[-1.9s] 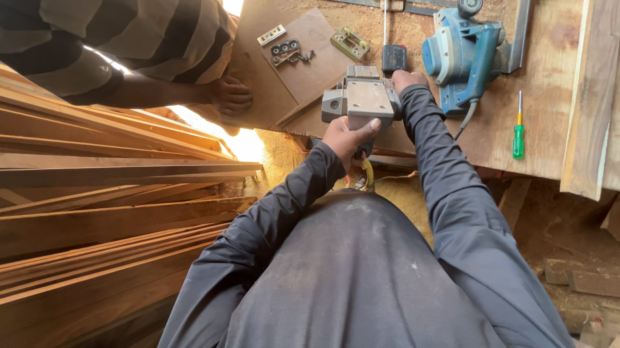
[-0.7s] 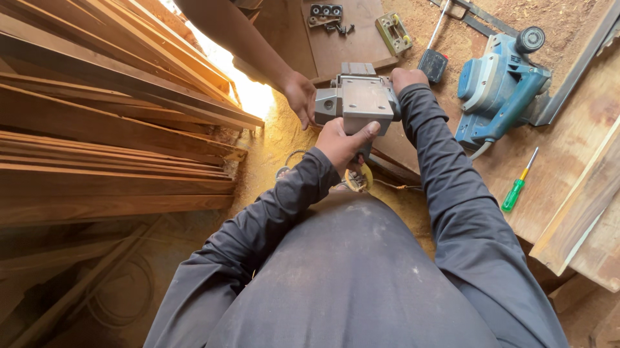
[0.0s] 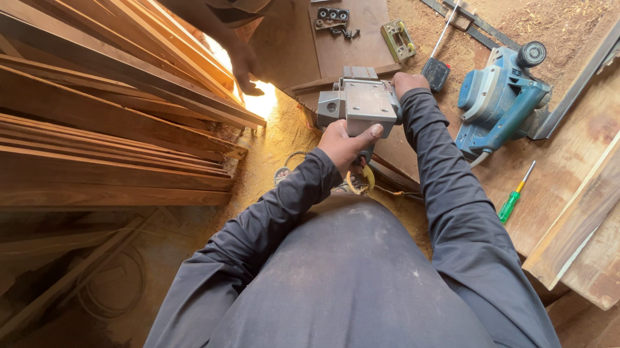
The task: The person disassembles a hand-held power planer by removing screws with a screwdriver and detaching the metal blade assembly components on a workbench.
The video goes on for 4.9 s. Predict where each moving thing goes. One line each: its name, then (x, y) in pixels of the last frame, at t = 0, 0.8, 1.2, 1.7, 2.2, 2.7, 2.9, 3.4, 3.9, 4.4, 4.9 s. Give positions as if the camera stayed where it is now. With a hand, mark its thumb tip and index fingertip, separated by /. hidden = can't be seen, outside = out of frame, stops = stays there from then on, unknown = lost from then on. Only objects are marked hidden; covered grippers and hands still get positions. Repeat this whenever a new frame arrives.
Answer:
left hand: (380, 126)/(378, 134) (380, 125)/(378, 133) (380, 125)/(377, 134) (383, 127)/(377, 135) (381, 125)/(379, 132) (383, 124)/(381, 134) (382, 123)/(380, 134) (382, 123)/(379, 135) (348, 118)/(364, 130) (351, 167)/(365, 161) (361, 188)/(382, 171)
right hand: (397, 82)/(397, 82) (396, 79)/(399, 83) (398, 77)/(402, 84) (399, 83)/(403, 84) (399, 81)/(402, 82) (402, 83)/(402, 82) (403, 81)/(403, 81) (404, 82)/(405, 81) (403, 89)/(403, 95) (408, 93)/(407, 94) (447, 88)/(433, 77)

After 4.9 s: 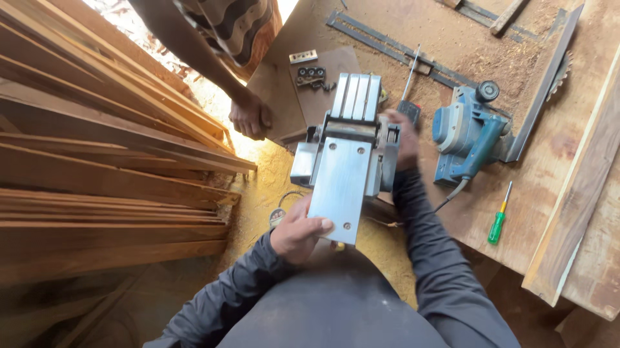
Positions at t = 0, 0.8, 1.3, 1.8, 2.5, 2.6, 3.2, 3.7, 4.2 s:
left hand: (327, 223)/(347, 205) (335, 236)/(355, 210) (335, 215)/(353, 203) (353, 145)/(371, 148) (348, 139)/(366, 141) (348, 139)/(367, 143) (338, 134)/(360, 141) (346, 142)/(366, 147) (354, 131)/(372, 139)
right hand: (400, 124)/(387, 115) (379, 130)/(360, 126) (382, 126)/(362, 120) (378, 117)/(356, 110) (378, 101)/(355, 94) (378, 101)/(354, 94) (376, 100)/(351, 91) (380, 100)/(354, 90) (384, 95)/(357, 84)

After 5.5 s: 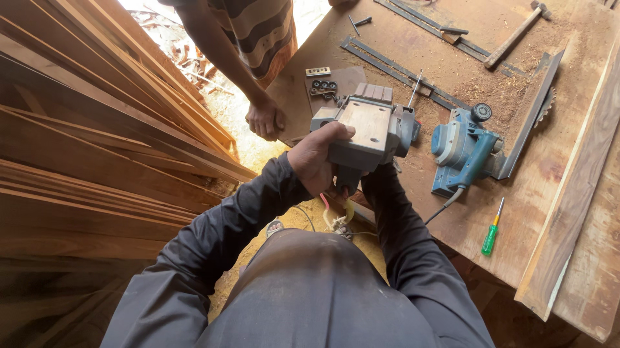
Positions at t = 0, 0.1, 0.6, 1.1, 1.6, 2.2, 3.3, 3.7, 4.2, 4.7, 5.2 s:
left hand: (347, 129)/(364, 138) (347, 128)/(363, 138) (357, 145)/(368, 163) (357, 149)/(369, 170) (350, 138)/(363, 149) (382, 163)/(391, 151) (379, 164)/(387, 159) (381, 165)/(389, 158) (380, 165)/(389, 159) (377, 162)/(383, 159) (336, 144)/(368, 176)
right hand: (378, 117)/(355, 107) (375, 121)/(353, 111) (383, 126)/(361, 115) (385, 128)/(363, 115) (385, 130)/(365, 117) (383, 133)/(364, 117) (384, 129)/(362, 116) (385, 130)/(362, 115) (385, 127)/(360, 114) (383, 130)/(360, 115) (376, 138)/(360, 127)

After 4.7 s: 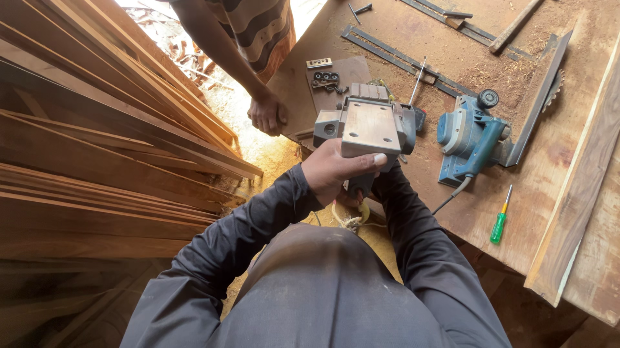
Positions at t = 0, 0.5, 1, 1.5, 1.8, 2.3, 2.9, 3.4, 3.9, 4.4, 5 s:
left hand: (379, 156)/(386, 153) (337, 140)/(371, 171) (289, 192)/(317, 191) (285, 243)/(318, 233) (285, 254)/(316, 234) (285, 247)/(318, 235) (288, 251)/(324, 229) (288, 257)/(320, 238) (292, 251)/(319, 233) (283, 254)/(311, 239) (286, 256)/(318, 233)
right hand: (385, 122)/(361, 107) (378, 130)/(361, 120) (410, 142)/(410, 112) (403, 226)/(394, 177) (403, 227)/(398, 178) (404, 230)/(401, 184) (409, 227)/(401, 179) (413, 218)/(397, 188) (463, 192)/(450, 208) (436, 182)/(436, 199) (403, 218)/(412, 183)

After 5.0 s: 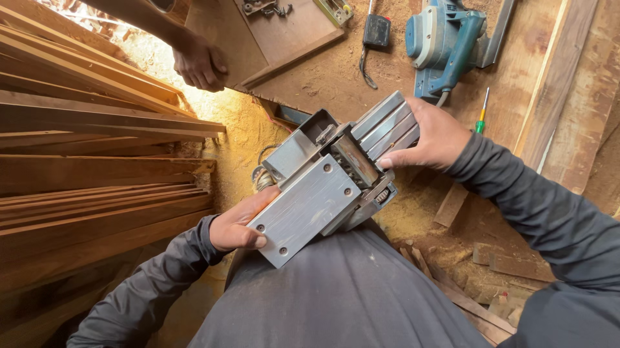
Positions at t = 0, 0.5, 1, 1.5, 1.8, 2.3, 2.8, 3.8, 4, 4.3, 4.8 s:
left hand: (262, 241)/(294, 200) (263, 241)/(290, 204) (272, 191)/(302, 167) (302, 100)/(338, 116) (286, 81)/(326, 77) (262, 88)/(310, 102) (236, 100)/(287, 108) (255, 111)/(293, 117) (285, 118)/(307, 124) (305, 117)/(320, 119) (303, 122)/(310, 126)
right hand: (386, 164)/(390, 115) (387, 131)/(383, 95) (346, 108)/(336, 80) (336, 81)/(315, 74) (329, 81)/(315, 72) (309, 82)/(295, 71) (295, 81)/(274, 74) (301, 95)/(285, 89) (338, 102)/(330, 97) (363, 99)/(348, 88) (349, 93)/(356, 79)

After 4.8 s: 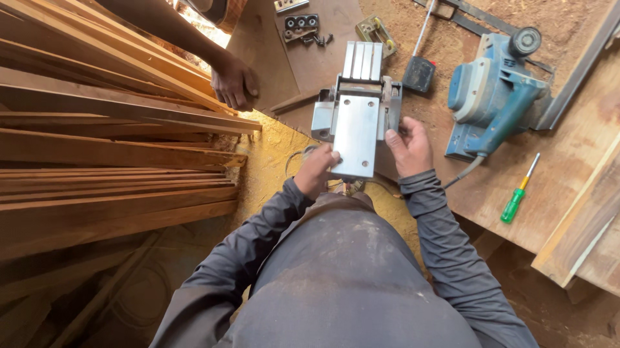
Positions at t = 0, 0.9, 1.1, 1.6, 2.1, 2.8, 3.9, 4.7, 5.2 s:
left hand: (335, 152)/(343, 154) (330, 94)/(324, 73) (340, 95)/(341, 83) (342, 87)/(342, 81) (339, 92)/(339, 87) (339, 88)/(343, 69) (345, 99)/(347, 93) (350, 92)/(348, 88) (347, 78)/(346, 72)
right hand: (387, 130)/(398, 115) (391, 116)/(393, 101) (394, 116)/(393, 105) (394, 117)/(398, 102) (383, 94)/(383, 89) (395, 96)/(393, 92) (394, 87)/(394, 87) (375, 98)/(375, 87) (376, 82)/(390, 62)

